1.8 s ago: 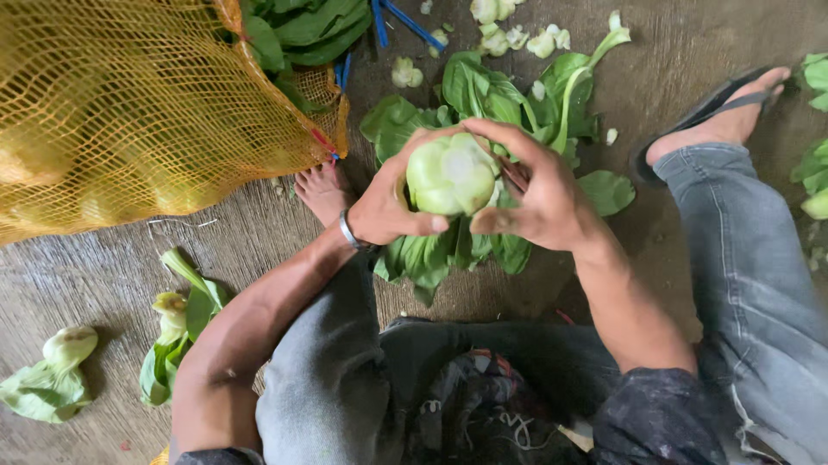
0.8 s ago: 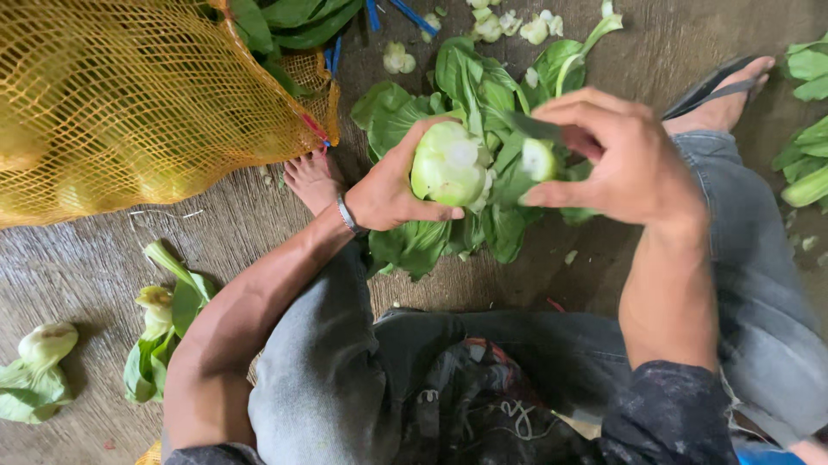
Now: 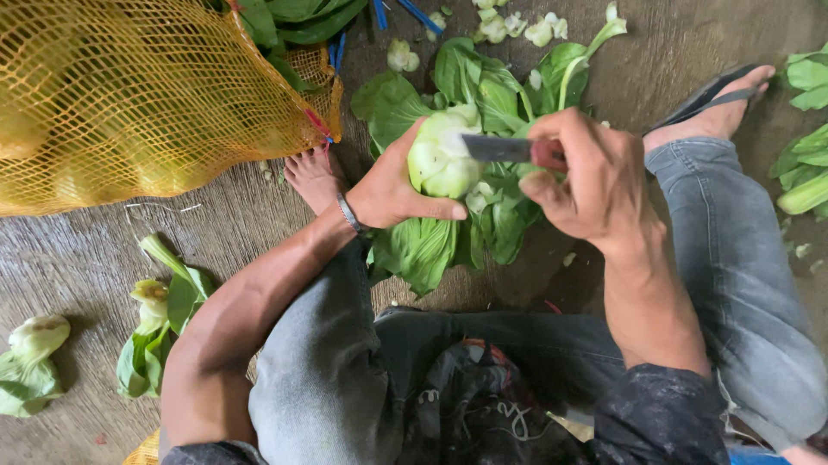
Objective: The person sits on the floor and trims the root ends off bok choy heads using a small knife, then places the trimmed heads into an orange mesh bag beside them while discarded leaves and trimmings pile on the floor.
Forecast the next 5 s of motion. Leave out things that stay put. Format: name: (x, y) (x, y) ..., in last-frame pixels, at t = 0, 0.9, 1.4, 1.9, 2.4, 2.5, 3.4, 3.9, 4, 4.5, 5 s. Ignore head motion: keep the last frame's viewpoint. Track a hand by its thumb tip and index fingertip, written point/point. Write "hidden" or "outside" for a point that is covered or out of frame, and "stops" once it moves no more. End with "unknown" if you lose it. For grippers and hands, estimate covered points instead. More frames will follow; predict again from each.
small knife with red handle: (524, 151) (516, 151) (435, 208) (693, 130) (544, 140) (540, 134) (512, 166) (548, 142) (570, 153) (530, 161) (470, 196)
bok choy head: (440, 171) (436, 219) (402, 238) hidden hidden hidden hidden hidden hidden hidden hidden
bok choy head: hidden hidden hidden hidden hidden hidden (358, 16) (440, 110) (448, 117) (459, 202) (448, 159)
left hand: (462, 216)/(463, 122) (435, 251)/(449, 191) (411, 187)/(420, 172) (401, 176)/(392, 157) (308, 95)/(297, 74) (308, 97)/(296, 70) (335, 44)/(344, 17) (407, 120)/(418, 111) (427, 141)/(428, 136) (456, 245)/(480, 161) (462, 205)/(446, 129)
right hand: (514, 178)/(542, 143) (521, 159)/(539, 165) (413, 225)/(411, 197) (767, 94)/(742, 84) (526, 138)/(520, 129) (522, 138)/(516, 129) (504, 136)/(498, 125) (542, 167)/(524, 121) (519, 185)/(542, 123) (483, 215)/(492, 155) (468, 209)/(494, 197)

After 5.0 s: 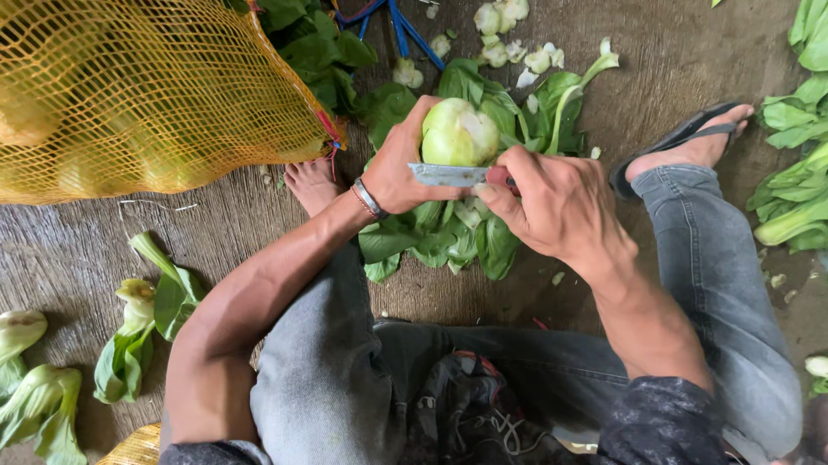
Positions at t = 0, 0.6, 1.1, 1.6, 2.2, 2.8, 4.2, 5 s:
small knife with red handle: (481, 176) (479, 174) (497, 161) (555, 89) (519, 141) (514, 119) (796, 85) (591, 80)
bok choy head: (455, 139) (450, 142) (449, 156) (468, 163) (468, 148) (470, 146) hidden hidden
left hand: (470, 192)/(454, 107) (457, 185)/(442, 111) (453, 191)/(444, 121) (473, 215)/(461, 134) (471, 219)/(457, 113) (474, 211)/(459, 94) (330, 43)/outside (309, 14)/outside
right hand: (479, 190)/(508, 178) (478, 184)/(513, 170) (487, 172)/(521, 159) (549, 121)/(557, 119) (483, 174)/(488, 110) (473, 178)/(511, 128) outside/(802, 26) (572, 78)/(561, 70)

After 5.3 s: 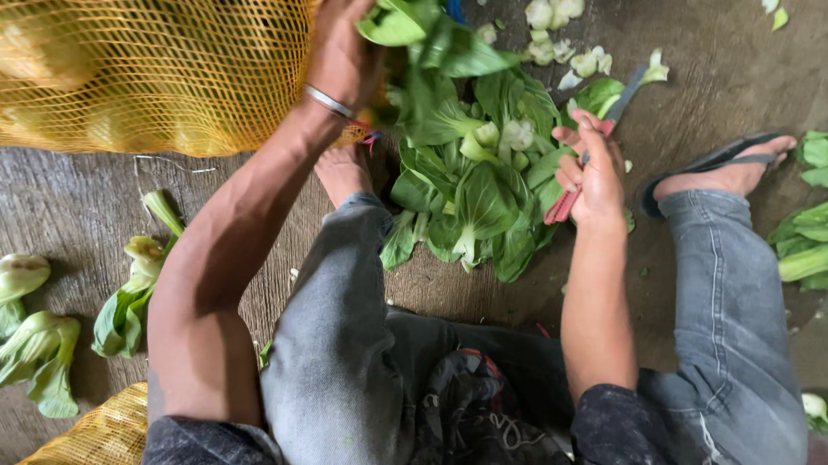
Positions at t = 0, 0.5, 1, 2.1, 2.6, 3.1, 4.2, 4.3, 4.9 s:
small knife with red handle: (604, 129) (607, 159) (532, 175) hidden (584, 181) (611, 181) (568, 196) (575, 190) (583, 197)
bok choy head: (433, 36) (474, 92) (475, 111) (554, 225) (516, 146) (528, 164) (508, 159) (512, 155) (520, 162)
left hand: (381, 37)/outside (383, 96)/(374, 82) (431, 75)/(393, 6) (556, 178)/(586, 97) (530, 203)/(514, 77) (525, 215)/(532, 113) (505, 192)/(520, 118) (506, 184)/(523, 117) (522, 214)/(539, 124)
right hand: (588, 125)/(578, 114) (589, 148)/(583, 141) (553, 88)/(539, 100) (557, 192)/(558, 148) (607, 193)/(629, 172) (542, 206)/(569, 178) (586, 206)/(617, 180) stops

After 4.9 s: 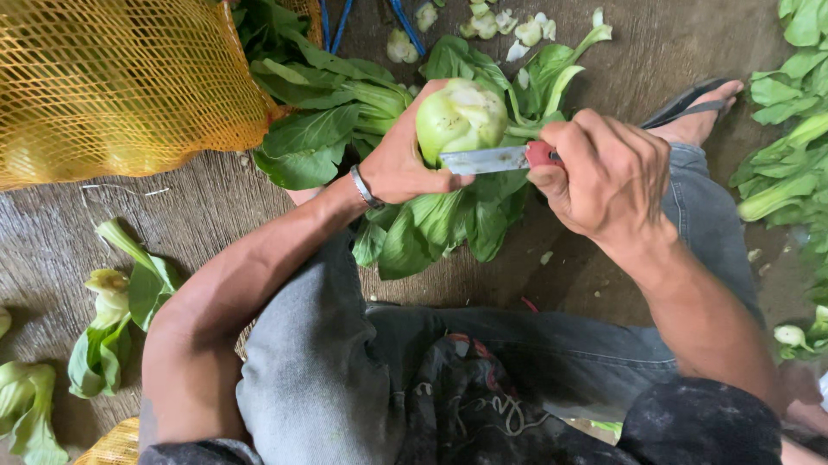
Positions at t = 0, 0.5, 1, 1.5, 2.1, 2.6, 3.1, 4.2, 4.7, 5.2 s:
small knife with red handle: (520, 156) (501, 167) (502, 175) (497, 154) (514, 113) (489, 196) (825, 79) (538, 113) (525, 121) (496, 130)
bok choy head: (459, 132) (462, 142) (461, 152) (452, 143) (425, 171) (434, 212) hidden hidden hidden hidden
bok choy head: (334, 110) (334, 110) (334, 110) (334, 110) (334, 110) (334, 110) (353, 96) (474, 111) (458, 125) (440, 114)
loose bok choy leaf: hidden hidden hidden hidden hidden hidden hidden hidden (555, 246) (509, 195)
left hand: (469, 183)/(472, 91) (472, 193)/(475, 106) (456, 201)/(463, 101) (455, 198)/(455, 105) (437, 143)/(439, 102) (387, 106)/(376, 44) (347, 130)/(354, 70) (483, 162)/(463, 68) (471, 164)/(457, 79) (459, 151)/(446, 90)
right hand: (521, 162)/(551, 135) (498, 174)/(534, 159) (495, 180)/(538, 171) (503, 148)/(535, 143) (486, 158)/(474, 105) (473, 200)/(461, 184) outside (475, 146)/(519, 88) (497, 159)/(520, 114) (499, 137)/(514, 124)

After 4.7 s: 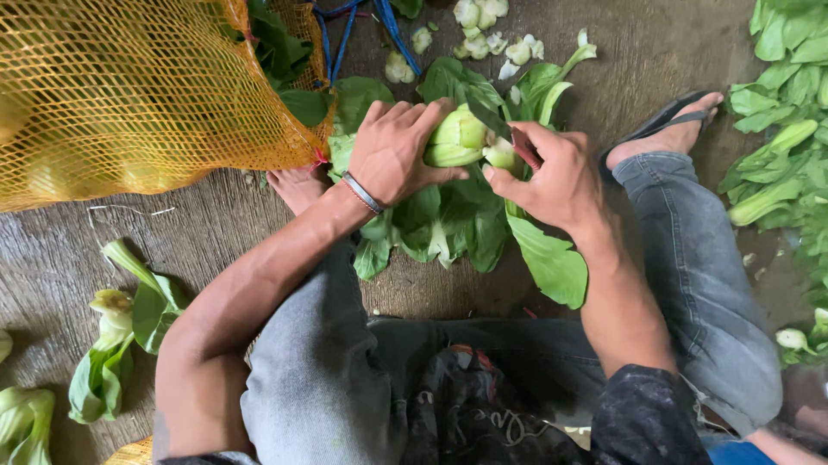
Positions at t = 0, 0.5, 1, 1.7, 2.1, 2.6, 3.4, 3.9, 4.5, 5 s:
small knife with red handle: (514, 137) (487, 146) (463, 170) (482, 162) (508, 120) (498, 153) (478, 228) (801, 112) (631, 90) (584, 101)
bok choy head: (450, 142) (433, 132) (440, 147) (443, 164) (448, 186) (463, 169) (441, 276) hidden hidden hidden
loose bok choy leaf: (543, 248) (497, 201) (497, 201) (497, 201) (497, 201) hidden hidden hidden hidden hidden
left hand: (464, 179)/(448, 99) (452, 166)/(437, 110) (445, 186)/(438, 132) (446, 201)/(446, 152) (442, 221)/(456, 165) (459, 206)/(447, 145) (425, 247)/(427, 230) (392, 135)/(380, 120) (273, 34)/outside (271, 51)/(269, 57)
right hand: (489, 173)/(508, 130) (489, 153)/(504, 140) (459, 177)/(488, 169) (478, 172)/(508, 162) (524, 125)/(544, 131) (461, 189)/(470, 139) (464, 219)/(458, 205) outside (610, 84)/(608, 79) (566, 104)/(561, 99)

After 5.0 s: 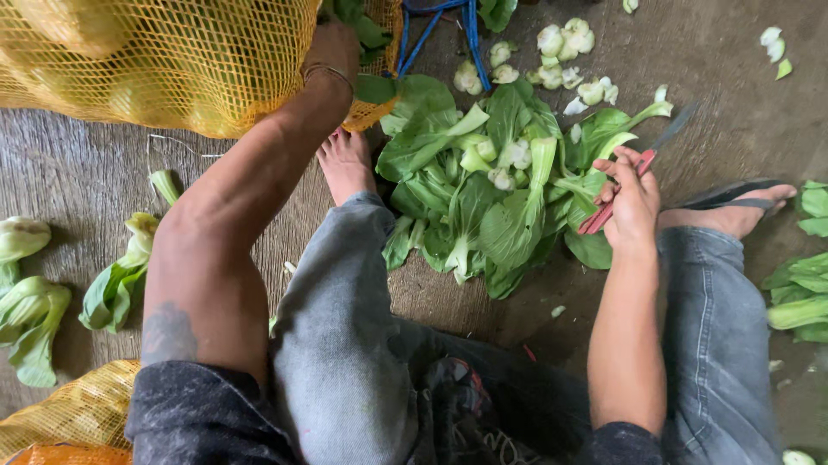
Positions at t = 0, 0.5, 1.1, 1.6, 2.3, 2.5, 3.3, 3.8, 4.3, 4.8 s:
small knife with red handle: (643, 160) (612, 159) (623, 187) (591, 181) (533, 209) (530, 209) (569, 195) (594, 186) (592, 209) (584, 177)
bok choy head: (352, 28) (519, 41) (516, 159) (503, 163) (505, 163) (504, 162) (589, 95) (548, 150) (534, 180) (525, 175)
left hand: (348, 36)/(344, 40) (495, 27)/outside (478, 182)/(464, 71) (495, 215)/(516, 132) (501, 221)/(514, 131) (499, 217)/(513, 127) (591, 148)/(617, 63) (540, 207)/(566, 111) (524, 234)/(558, 140) (511, 239)/(549, 160)
right hand: (623, 158)/(619, 151) (591, 155)/(587, 149) (574, 212)/(580, 171) (535, 213)/(591, 163) (526, 219)/(558, 204) (527, 219)/(561, 211) unknown

